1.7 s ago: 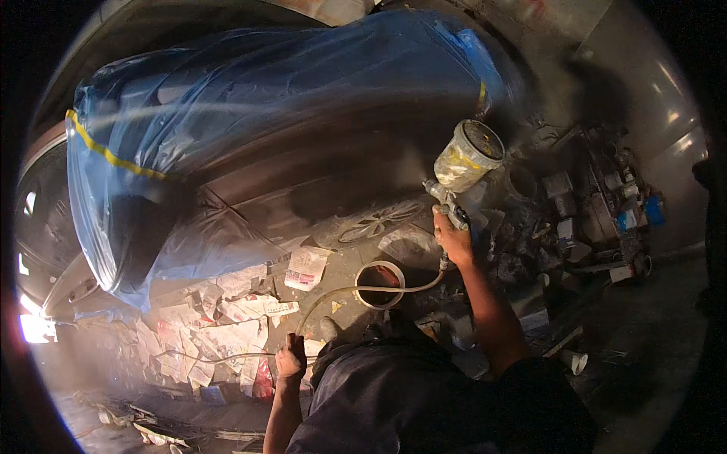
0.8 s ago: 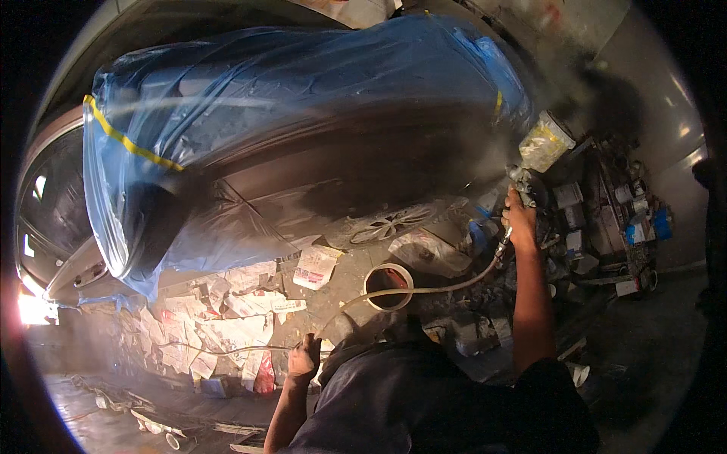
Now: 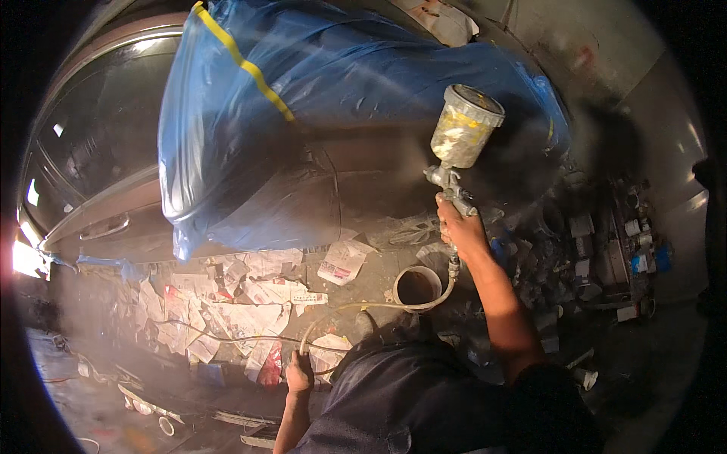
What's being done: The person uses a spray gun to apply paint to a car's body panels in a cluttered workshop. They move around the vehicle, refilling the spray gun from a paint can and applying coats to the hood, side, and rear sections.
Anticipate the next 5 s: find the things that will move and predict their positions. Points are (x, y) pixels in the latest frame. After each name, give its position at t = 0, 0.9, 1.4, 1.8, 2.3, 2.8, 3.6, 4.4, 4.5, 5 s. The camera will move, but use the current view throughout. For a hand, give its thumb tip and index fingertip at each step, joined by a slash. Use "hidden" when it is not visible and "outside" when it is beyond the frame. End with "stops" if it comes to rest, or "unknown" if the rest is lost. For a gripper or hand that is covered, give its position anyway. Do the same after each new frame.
spray gun with paint cup: (461, 145) (457, 111) (550, 132) (578, 148) (605, 221) (568, 277) (539, 239) (514, 230) (513, 233) (491, 245)
air hose: (381, 305) (416, 290) (485, 280) (511, 275) (496, 265) (484, 290) (511, 270) (486, 264) (487, 265) (482, 271)
left hand: (306, 354)/(302, 356) (325, 342)/(320, 342) (375, 326)/(370, 324) (404, 321)/(398, 318) (387, 312)/(383, 314) (407, 303)/(398, 306) (486, 296)/(476, 295) (466, 292)/(456, 283) stops
right hand: (437, 198)/(443, 212) (447, 160)/(452, 171) (537, 167)/(540, 174) (563, 174)/(564, 181) (581, 227)/(572, 224) (549, 280)/(543, 277) (532, 253)/(534, 250) (505, 242)/(507, 239) (505, 246)/(508, 244) (494, 260)/(494, 260)

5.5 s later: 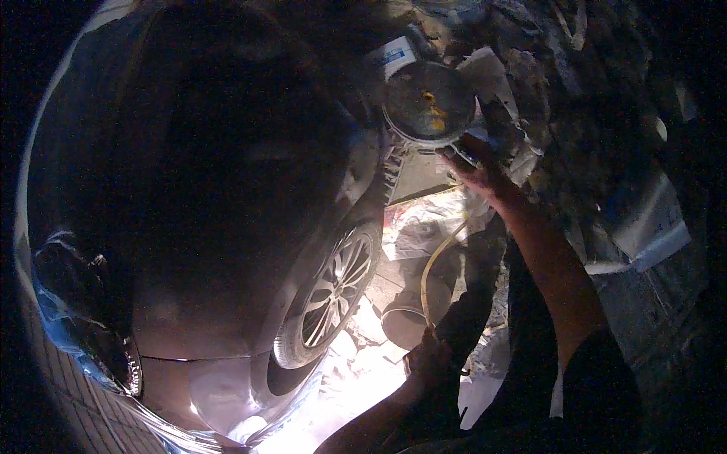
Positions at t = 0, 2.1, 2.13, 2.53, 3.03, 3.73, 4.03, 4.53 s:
spray gun with paint cup: (432, 113) (405, 245) (404, 258) (408, 140) (425, 117) (374, 116) (415, 1) (494, 298)
air hose: (432, 261) (422, 305) (423, 311) (430, 271) (422, 284) (424, 292) (436, 288) hidden
left hand: (445, 343)/(428, 330) (445, 345)/(437, 339) (446, 348)/(438, 341) (450, 349)/(442, 340) (456, 363)/(444, 356) (458, 370)/(444, 360) (457, 363)/(440, 347) (511, 334)/(492, 284)
right hand: (443, 154)/(443, 144) (440, 250)/(432, 228) (440, 258)/(431, 234) (423, 198)/(422, 178) (418, 189)/(419, 161) (400, 200)/(404, 168) (445, 131)/(444, 117) (533, 318)/(526, 304)

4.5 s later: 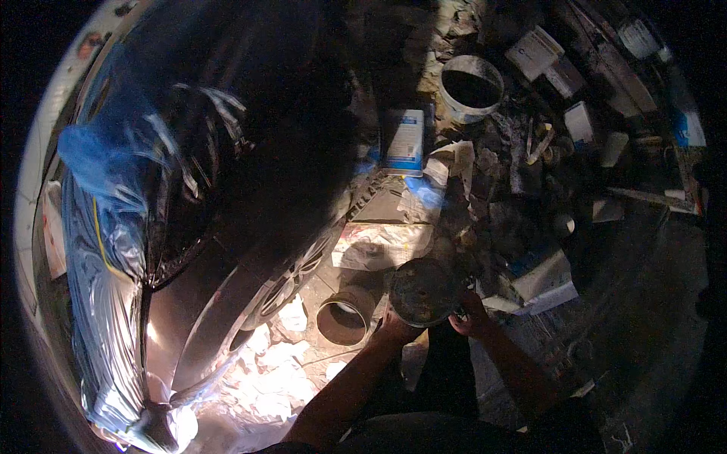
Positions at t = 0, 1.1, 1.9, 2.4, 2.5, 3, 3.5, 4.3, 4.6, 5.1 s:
spray gun with paint cup: (427, 294) (516, 227) (442, 100) (455, 164) (440, 205) (363, 294) (452, 167) (412, 164) (437, 126) (297, 263)
air hose: hidden hidden (428, 267) (410, 284) (405, 292) (387, 333) (397, 284) (396, 286) (391, 291) (368, 318)
left hand: (443, 304)/(436, 273) (470, 286)/(455, 255) (410, 352)/(408, 348) (406, 352)/(401, 347) (405, 353)/(400, 348) (400, 350)/(397, 344) (404, 357)/(400, 350) (403, 357)/(399, 350) (399, 356)/(395, 350) (395, 356)/(390, 351)
right hand: (451, 311)/(447, 302) (490, 263)/(485, 257) (432, 148)/(431, 150) (461, 187)/(440, 186) (458, 214)/(435, 215) (394, 288)/(385, 268) (420, 219)/(429, 196) (400, 229)/(400, 209) (414, 214)/(420, 187) (349, 318)/(342, 295)

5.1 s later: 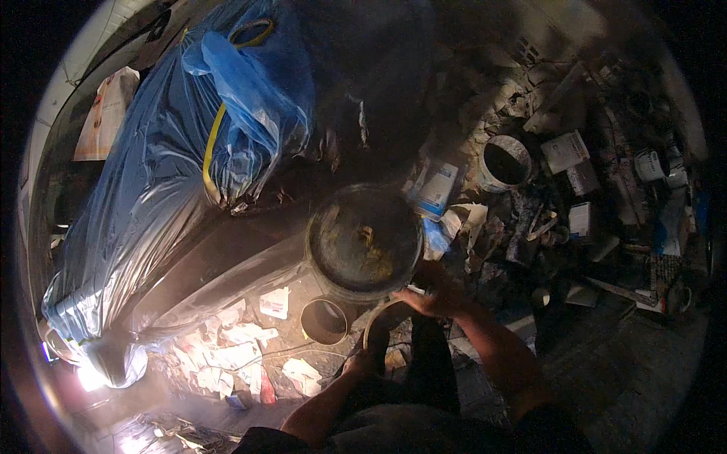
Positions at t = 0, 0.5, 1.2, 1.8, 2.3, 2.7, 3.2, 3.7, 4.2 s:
spray gun with paint cup: (368, 244) (490, 135) (447, 182) (476, 169) (473, 196) (476, 230) (524, 297) (453, 329) (445, 286)
air hose: (375, 313) (434, 303) (423, 302) (416, 292) (406, 300) (404, 310) (408, 312) (365, 344) (324, 351)
left hand: (373, 360)/(368, 354) (389, 365)/(385, 357) (386, 366)/(381, 359) (370, 369)/(362, 362) (370, 363)/(361, 360) (362, 367)/(354, 363) (393, 365)/(387, 348) (360, 382)/(362, 375) (322, 383)/(317, 386)
right hand: (392, 296)/(392, 278) (473, 190)/(473, 194) (446, 246)/(442, 242) (461, 213)/(452, 222) (455, 220)/(450, 226) (451, 259)/(457, 246) (479, 310)/(484, 297) (414, 345)/(418, 330) (403, 307)/(404, 301)

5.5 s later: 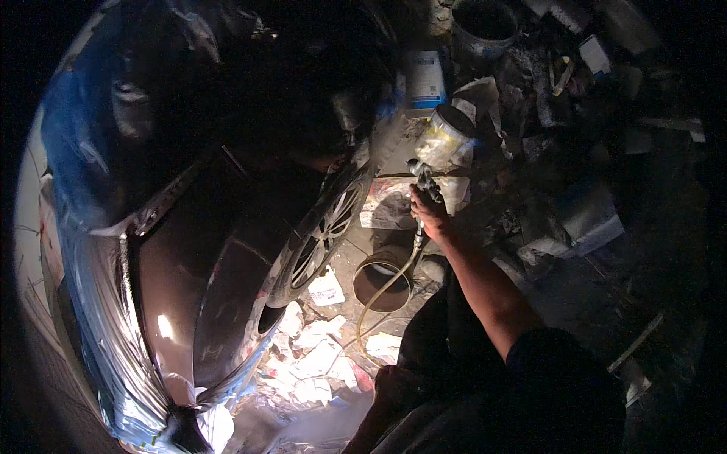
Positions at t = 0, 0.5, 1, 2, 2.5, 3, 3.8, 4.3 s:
spray gun with paint cup: (440, 148) (407, 198) (400, 288) (367, 358) (274, 411) (254, 421) (220, 439) (217, 433)
air hose: (381, 293) (376, 324) (386, 335) (330, 371) (297, 419) (286, 432) (256, 445) (251, 446)
left hand: (411, 379)/(408, 378) (404, 376)/(404, 383) (416, 366)/(415, 367) (363, 382)/(372, 380) (317, 417)/(322, 415) (306, 433)/(309, 430) (272, 445)/(272, 444) (265, 450)/(265, 448)
right hand: (412, 190)/(411, 186) (386, 248)/(389, 235) (409, 314)/(404, 291) (393, 372)/(388, 358) (283, 417)/(283, 411) (269, 427)/(267, 427) (235, 442)/(234, 441) (230, 437)/(231, 436)

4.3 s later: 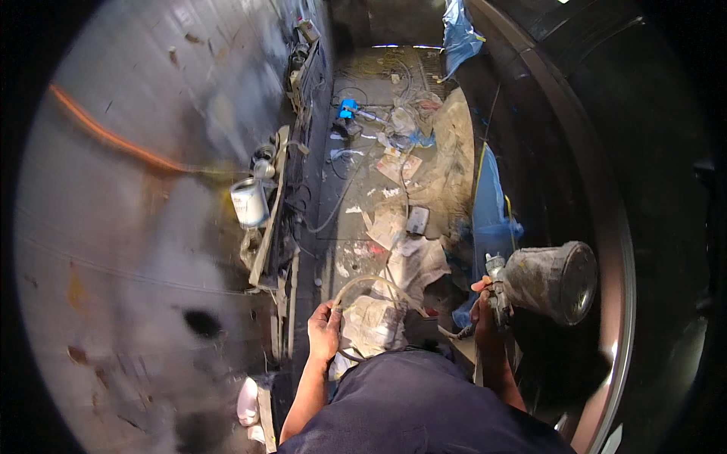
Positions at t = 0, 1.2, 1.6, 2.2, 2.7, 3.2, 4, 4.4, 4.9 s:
spray gun with paint cup: (537, 284) (457, 21) outside outside outside (403, 49) (425, 114) (426, 109) (431, 96)
air hose: (386, 281) (378, 26) (389, 1) outside outside (397, 27) (413, 81) (408, 78) (408, 75)
left hand: (340, 306)/(343, 305) (355, 32)/(355, 34) (368, 3)/(368, 3) outside outside (396, 18)/(397, 13) (411, 66)/(411, 64) (409, 63)/(410, 62) (407, 61)/(408, 60)
right hand: (484, 296)/(481, 285) (433, 30)/(439, 37) (429, 6)/(433, 13) (416, 0)/(422, 5) (419, 5)/(424, 9) (402, 47)/(404, 49) (425, 112)/(426, 113) (424, 105)/(426, 109) (423, 92)/(423, 94)

